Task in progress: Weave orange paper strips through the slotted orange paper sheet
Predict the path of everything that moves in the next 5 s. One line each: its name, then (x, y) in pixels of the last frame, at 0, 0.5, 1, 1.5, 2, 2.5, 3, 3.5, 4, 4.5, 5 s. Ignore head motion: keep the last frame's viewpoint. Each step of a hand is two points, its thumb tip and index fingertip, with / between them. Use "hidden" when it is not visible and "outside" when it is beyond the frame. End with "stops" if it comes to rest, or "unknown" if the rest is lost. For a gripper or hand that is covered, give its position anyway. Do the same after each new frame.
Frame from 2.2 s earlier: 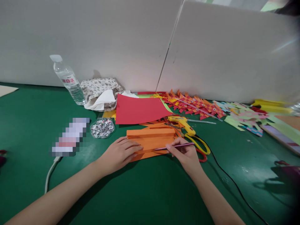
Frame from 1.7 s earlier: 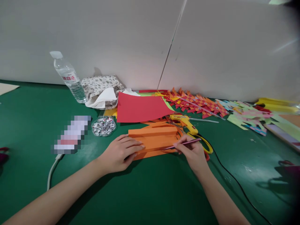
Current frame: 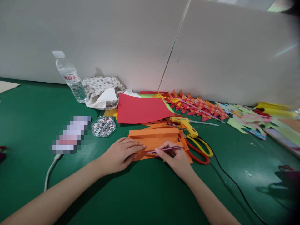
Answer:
purple craft knife: (164, 149) (182, 144) (175, 147) (175, 148) (181, 146) (174, 149) (184, 145) (169, 149) (175, 147) (183, 145) (167, 149)
left hand: (134, 154)/(147, 149) (135, 154)/(146, 149) (136, 154)/(145, 147) (136, 154)/(141, 150) (136, 155)/(141, 150) (136, 155)/(141, 151) (137, 155)/(141, 150) (135, 155)/(145, 150) stops
right hand: (156, 149)/(159, 153) (174, 143)/(178, 147) (166, 146)/(171, 152) (167, 146)/(171, 150) (173, 145)/(178, 150) (167, 147)/(170, 152) (176, 143)/(181, 148) (162, 148)/(166, 153) (168, 145)/(174, 150) (175, 143)/(180, 148) (161, 148)/(165, 152)

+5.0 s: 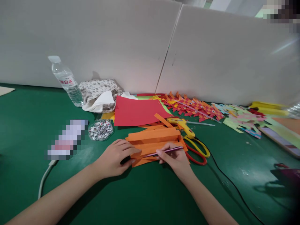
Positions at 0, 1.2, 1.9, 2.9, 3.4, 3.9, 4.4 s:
purple craft knife: (164, 151) (158, 155) (164, 153) (156, 154) (166, 150) (156, 153) (155, 154)
right hand: (157, 151)/(162, 154) (150, 155)/(154, 158) (156, 153)/(161, 157) (149, 154)/(154, 158) (158, 149)/(164, 154) (149, 152)/(153, 156) (148, 154)/(152, 158)

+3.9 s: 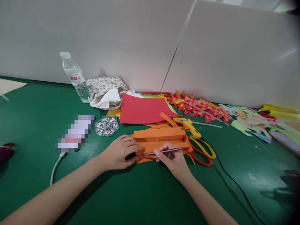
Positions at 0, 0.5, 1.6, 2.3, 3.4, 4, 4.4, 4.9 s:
purple craft knife: (162, 152) (161, 152) (161, 153) (162, 153) (162, 153) (164, 154) (164, 154) (157, 155)
left hand: (137, 156)/(144, 153) (138, 156)/(144, 152) (135, 157)/(142, 153) (136, 157)/(143, 152) (136, 157)/(143, 152) (135, 158)/(138, 159) (133, 167)/(133, 168) (132, 167)/(129, 169)
right hand: (155, 150)/(159, 154) (153, 152)/(158, 156) (153, 151)/(158, 156) (154, 152)/(159, 157) (155, 152)/(159, 156) (155, 153)/(160, 158) (155, 152)/(159, 157) (149, 154)/(153, 158)

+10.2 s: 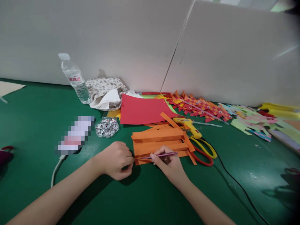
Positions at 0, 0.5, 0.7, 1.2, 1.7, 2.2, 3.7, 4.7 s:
purple craft knife: (159, 156) (159, 156) (157, 156) (157, 156) (158, 155) (163, 153) (167, 156) (162, 155)
right hand: (151, 154)/(157, 159) (150, 156)/(154, 159) (149, 155)/(153, 158) (150, 155)/(154, 158) (150, 154)/(154, 158) (155, 152)/(160, 158) (158, 153)/(162, 158) (155, 154)/(159, 159)

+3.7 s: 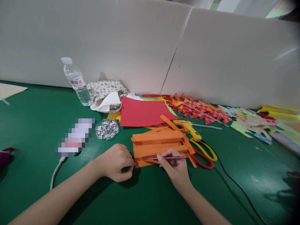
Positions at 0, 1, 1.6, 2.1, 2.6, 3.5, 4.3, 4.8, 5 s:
pleated orange paper sheet: (157, 146) (158, 145) (157, 148) (154, 137) (160, 141) (161, 139) (188, 139) (153, 149) (149, 149)
purple craft knife: (166, 158) (161, 158) (198, 148) (206, 148) (197, 153) (198, 151) (220, 166) (165, 158) (160, 157)
left hand: (131, 167)/(130, 170) (132, 167)/(131, 170) (142, 158)/(142, 148) (133, 142)/(134, 143) (136, 149)/(138, 150) (139, 157)/(142, 156) (138, 154)/(142, 152) (142, 170)/(139, 160) (145, 181)/(144, 161)
right hand: (158, 155)/(161, 160) (155, 156)/(158, 161) (189, 141)/(189, 141) (194, 139)/(196, 142) (177, 143)/(190, 152) (179, 144)/(191, 150) (192, 147)/(210, 166) (165, 165)/(158, 170) (160, 167)/(156, 174)

